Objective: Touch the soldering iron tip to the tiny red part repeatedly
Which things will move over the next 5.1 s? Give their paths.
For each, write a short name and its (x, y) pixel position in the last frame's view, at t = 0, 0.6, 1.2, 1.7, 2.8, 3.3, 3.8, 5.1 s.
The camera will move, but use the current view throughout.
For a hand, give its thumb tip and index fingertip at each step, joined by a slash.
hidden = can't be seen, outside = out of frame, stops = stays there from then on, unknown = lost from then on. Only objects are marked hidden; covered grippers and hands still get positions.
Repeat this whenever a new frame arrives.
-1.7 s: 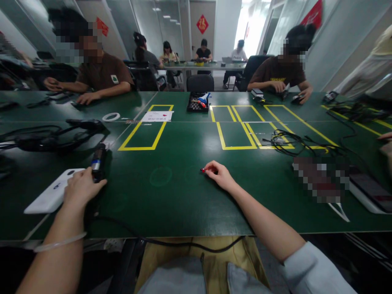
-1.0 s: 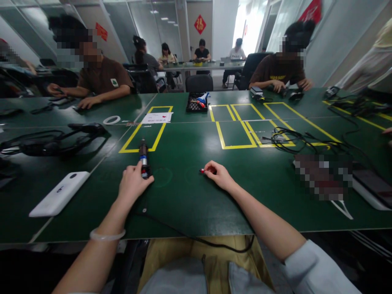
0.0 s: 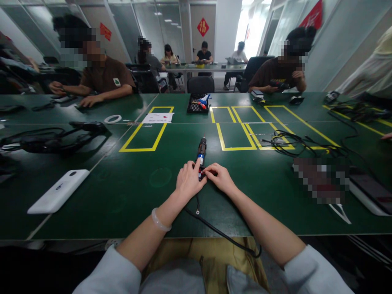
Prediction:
black corded soldering iron with blue label: (201, 158) (171, 157) (110, 161) (107, 164) (107, 164) (108, 158) (108, 162) (201, 158)
left hand: (205, 176)/(201, 159) (171, 174)/(167, 159) (116, 174)/(105, 167) (153, 160)/(153, 160) (204, 176)/(201, 173) (126, 170)/(111, 161) (119, 178)/(108, 172) (204, 177)/(200, 160)

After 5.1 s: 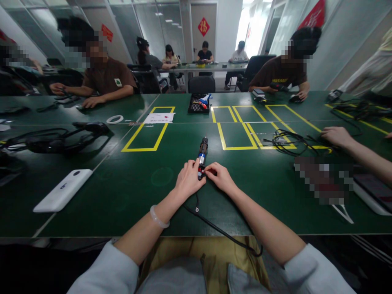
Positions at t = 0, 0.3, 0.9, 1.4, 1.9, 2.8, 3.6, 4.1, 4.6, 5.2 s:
black corded soldering iron with blue label: (202, 157) (202, 157) (156, 156) (114, 159) (113, 161) (113, 161) (113, 161) (124, 159) (133, 158) (195, 157)
left hand: (205, 177)/(201, 160) (207, 173)/(200, 157) (157, 171)/(150, 159) (120, 172)/(109, 164) unknown

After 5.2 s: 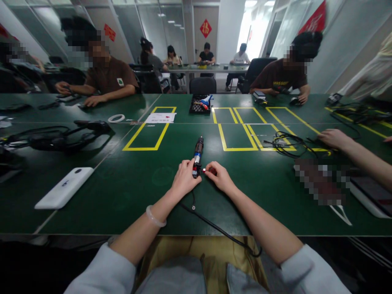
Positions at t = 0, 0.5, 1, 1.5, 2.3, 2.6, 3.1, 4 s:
black corded soldering iron with blue label: (197, 157) (199, 157) (200, 156) (167, 156) (115, 158) (116, 153) (113, 160) (113, 160)
left hand: (199, 177)/(196, 160) (201, 178)/(198, 161) (203, 172)/(197, 159) (167, 172)/(161, 160) (119, 173)/(111, 166) (125, 166)/(119, 166) (205, 172)/(207, 165) (204, 175)/(203, 174)

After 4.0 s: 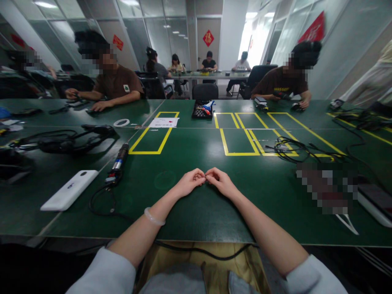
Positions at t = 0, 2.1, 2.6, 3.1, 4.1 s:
black corded soldering iron with blue label: (118, 164) (119, 161) (133, 161) (192, 161) (199, 162)
left hand: (206, 180)/(204, 179) (128, 174)/(118, 165) (141, 177)/(133, 169) (197, 181)/(193, 166) (200, 180)/(196, 163)

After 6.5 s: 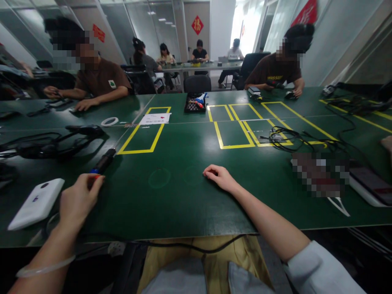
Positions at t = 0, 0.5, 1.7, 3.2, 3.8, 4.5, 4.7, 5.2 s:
black corded soldering iron with blue label: (100, 167) (94, 174) (94, 174) hidden (127, 165) (193, 158) (195, 157) (198, 156)
left hand: (106, 179)/(100, 178) (207, 170)/(210, 161) (206, 173)/(204, 171) unknown

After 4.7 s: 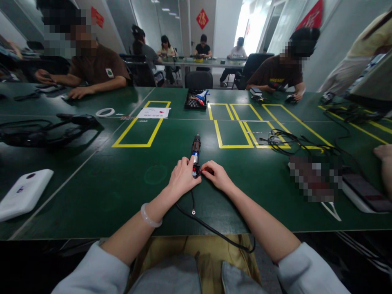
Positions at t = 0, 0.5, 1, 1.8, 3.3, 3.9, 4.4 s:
black corded soldering iron with blue label: (195, 155) (198, 155) (196, 155) (193, 154) hidden (75, 167) (75, 167)

